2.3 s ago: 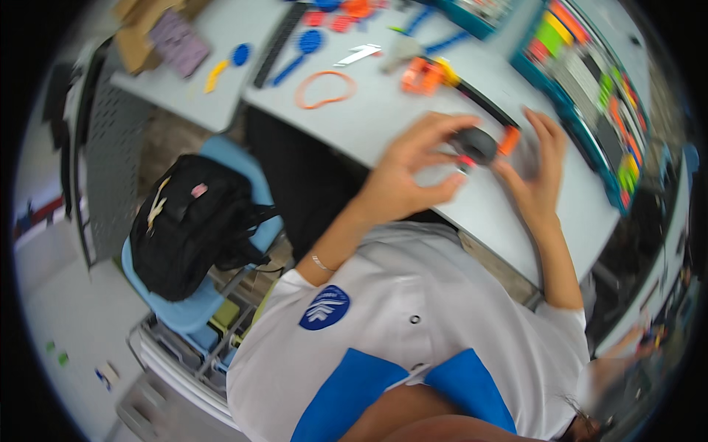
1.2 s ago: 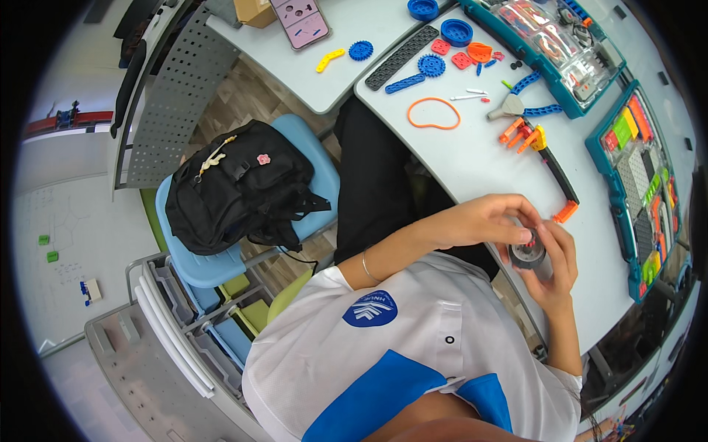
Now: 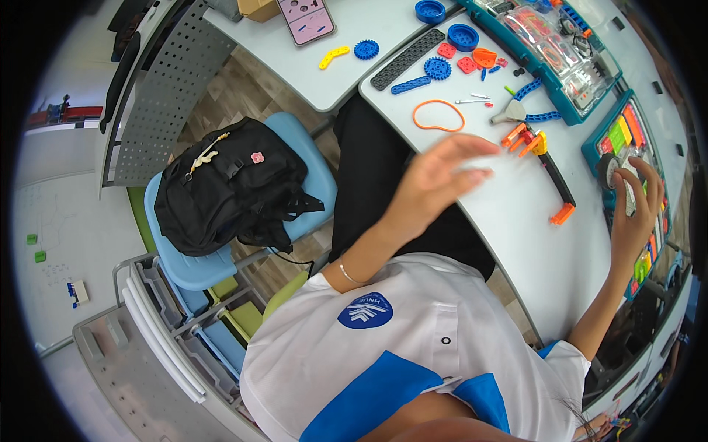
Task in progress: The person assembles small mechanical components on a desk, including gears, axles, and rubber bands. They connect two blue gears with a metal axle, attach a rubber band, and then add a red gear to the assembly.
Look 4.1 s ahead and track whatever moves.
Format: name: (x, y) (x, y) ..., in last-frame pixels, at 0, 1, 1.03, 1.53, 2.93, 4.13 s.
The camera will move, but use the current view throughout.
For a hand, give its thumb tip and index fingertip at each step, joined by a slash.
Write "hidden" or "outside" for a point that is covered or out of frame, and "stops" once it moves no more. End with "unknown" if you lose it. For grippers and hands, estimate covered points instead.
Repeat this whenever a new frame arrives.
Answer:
black wheel with red pin: (608, 170) (589, 184) stops
short blue beam: (410, 84) (410, 84) (410, 84) (414, 94) (450, 119) (443, 141)
small pink pin: hidden hidden hidden hidden (437, 123) (422, 138)
left hand: (477, 174)/(487, 147) (393, 103)/(387, 85) (397, 104)/(391, 86) (402, 108)/(396, 93) (431, 131)/(427, 110) (422, 149)/(425, 123)
right hand: (618, 177)/(620, 171) (602, 191)/(607, 188) (602, 192)/(607, 189) (620, 161)/(625, 151) (448, 130)/(451, 120) (428, 148)/(438, 131)

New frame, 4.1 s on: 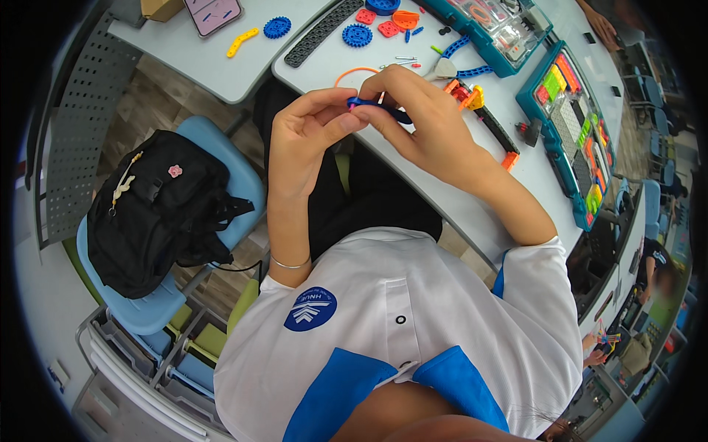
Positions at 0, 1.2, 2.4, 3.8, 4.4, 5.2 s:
short blue beam: (376, 107) (335, 87) (366, 89) (406, 113) (411, 119) (350, 89)
long metal axle: hidden hidden hidden (406, 137) (421, 142) (364, 99)
small pink pin: (352, 107) hidden (345, 93) (391, 112) hidden hidden
left hand: (353, 120)/(352, 91) (319, 87)/(312, 81) (321, 88)/(315, 68) (316, 53)/(322, 30) (398, 111)/(412, 109) (311, 82)/(343, 83)
right hand: (361, 117)/(369, 97) (379, 79)/(367, 64) (382, 94)/(371, 80) (426, 117)/(406, 105) (431, 112)/(427, 115) (371, 36)/(372, 14)

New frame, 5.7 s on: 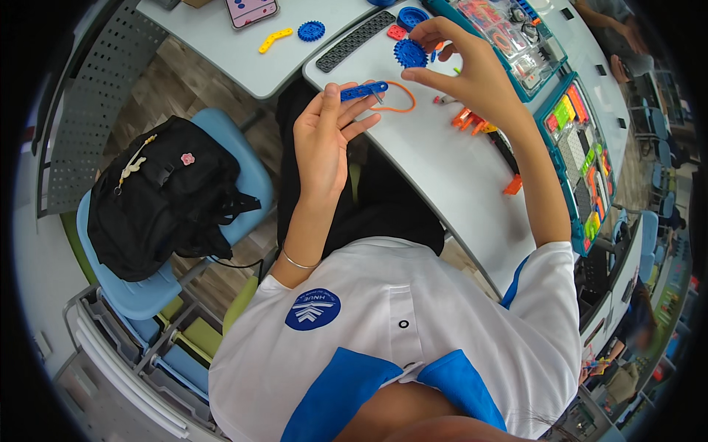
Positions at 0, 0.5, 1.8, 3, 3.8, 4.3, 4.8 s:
short blue beam: (363, 91) (358, 92) (365, 100) (369, 106) (373, 110) (353, 101) (340, 100)
blue gear: (410, 53) (384, 102) (393, 92) (394, 96) (394, 105) (373, 95) (366, 91)
left hand: (329, 84)/(357, 87) (328, 84)/(356, 85) (339, 93)/(365, 95) (349, 96)/(370, 97) (357, 98)/(378, 106) (338, 95)/(357, 98) (315, 94)/(346, 94)
right hand: (407, 78)/(411, 42) (389, 124)/(389, 83) (382, 115)/(405, 73) (393, 120)/(400, 80) (397, 124)/(401, 90) (382, 1)/outside (334, 17)/outside

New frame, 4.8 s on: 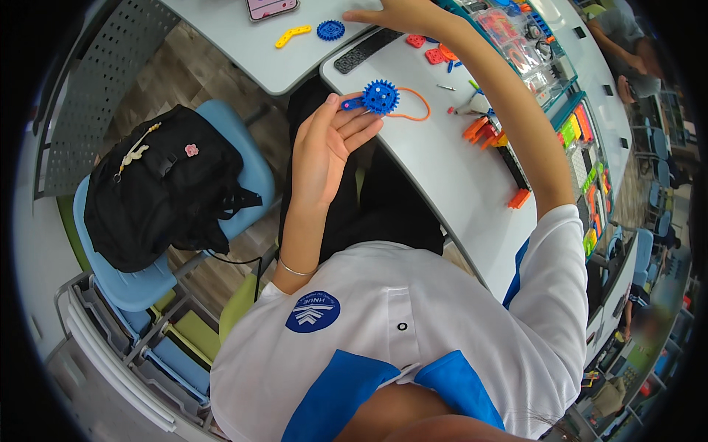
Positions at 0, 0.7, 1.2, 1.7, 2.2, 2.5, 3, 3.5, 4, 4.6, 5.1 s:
blue gear: (381, 97) (388, 88) (411, 109) (411, 112) (409, 119) (410, 124) stops
blue gear: (331, 30) (355, 70) (378, 104) (380, 109) (379, 114) stops
left hand: (330, 96)/(360, 98) (339, 101)/(367, 93) (343, 98)/(383, 99) (350, 101)/(387, 104) (370, 113)/(396, 111) (377, 114)/(399, 115) unknown
right hand: (352, 19)/outside (375, 96)/(366, 48) (389, 123)/(384, 88) (390, 130)/(387, 90) (389, 134)/(390, 99) stops

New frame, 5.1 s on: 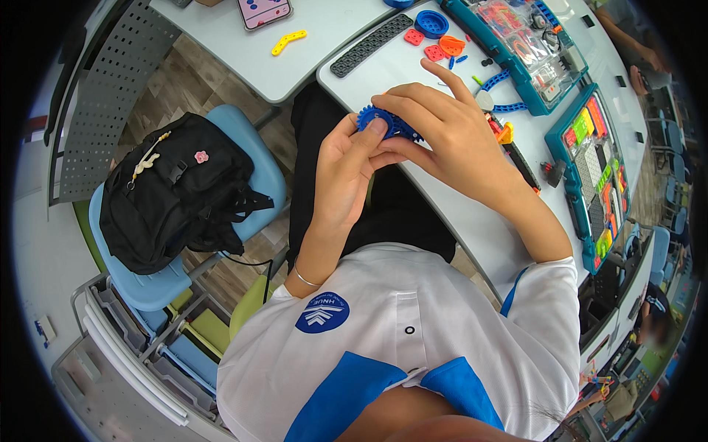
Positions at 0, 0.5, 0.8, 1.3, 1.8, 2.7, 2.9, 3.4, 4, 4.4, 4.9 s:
blue gear: (409, 130) (410, 131) (410, 124) (401, 114) (398, 117) (408, 113) (407, 107) (409, 104) (408, 107) (407, 112) (408, 114)
blue gear: (375, 122) (374, 122) (370, 120) (360, 118) (357, 119) (358, 121) (365, 116) (371, 114) (370, 113) (368, 116) (371, 120)
left hand: (375, 118)/(390, 114) (374, 118)/(390, 112) (369, 118)/(381, 111) (361, 114)/(368, 114) (359, 116)/(365, 117) (354, 117)/(367, 111) (351, 110)/(370, 103) (357, 107)/(377, 100) (359, 105)/(373, 101) (360, 108)/(368, 101) (363, 112)/(369, 105)
right hand: (388, 142)/(382, 105) (385, 146)/(381, 105) (386, 151)/(380, 100) (405, 125)/(396, 105) (404, 126)/(396, 109) (410, 124)/(403, 109) (410, 117)/(403, 104) (412, 113)/(407, 103) (412, 119)/(407, 106) (411, 123)/(403, 109) (412, 125)/(400, 113)

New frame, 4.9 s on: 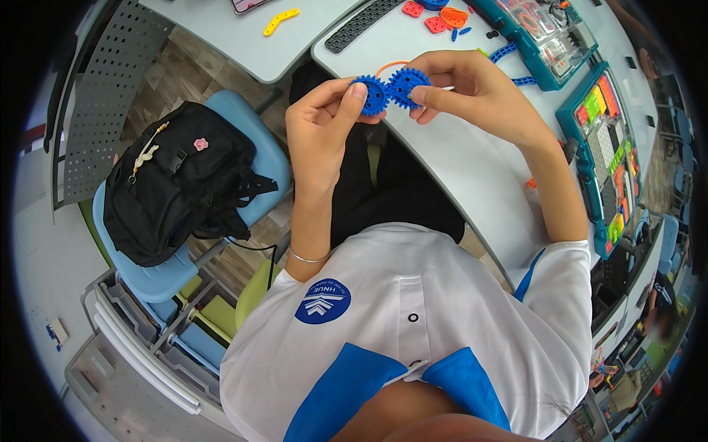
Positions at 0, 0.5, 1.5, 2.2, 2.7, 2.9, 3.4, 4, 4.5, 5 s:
short blue beam: hidden hidden (400, 128) (398, 108) (396, 108) (396, 99) (378, 115) (383, 101) (398, 60) (388, 75)
long metal axle: hidden hidden (445, 178) (448, 154) (440, 158) (434, 153) (413, 169) (419, 154) (432, 96) (426, 109)
blue gear: (409, 87) (424, 86) (447, 158) (444, 116) (441, 119) (438, 116) (420, 144) (426, 117) (434, 72) (425, 82)
blue gear: (370, 95) (381, 100) (385, 150) (367, 130) (371, 126) (369, 124) (358, 135) (362, 116) (351, 98) (364, 98)
small pink pin: hidden hidden (381, 122) (375, 102) (378, 117) (377, 108) (363, 118) (374, 86) (382, 62) (371, 80)
left hand: (360, 86)/(367, 79) (378, 93)/(377, 78) (366, 140)/(365, 120) (359, 127)/(355, 93) (363, 127)/(357, 91) (358, 127)/(351, 94) (345, 134)/(328, 105) (351, 122)/(341, 99) (342, 104)/(335, 87) (350, 103)/(361, 75)
right hand: (413, 98)/(400, 86) (394, 101)/(389, 92) (431, 144)/(406, 113) (419, 139)/(384, 96) (404, 136)/(383, 97) (407, 130)/(384, 92) (429, 154)/(372, 96) (414, 130)/(373, 88) (419, 86)/(388, 55) (416, 100)/(379, 73)

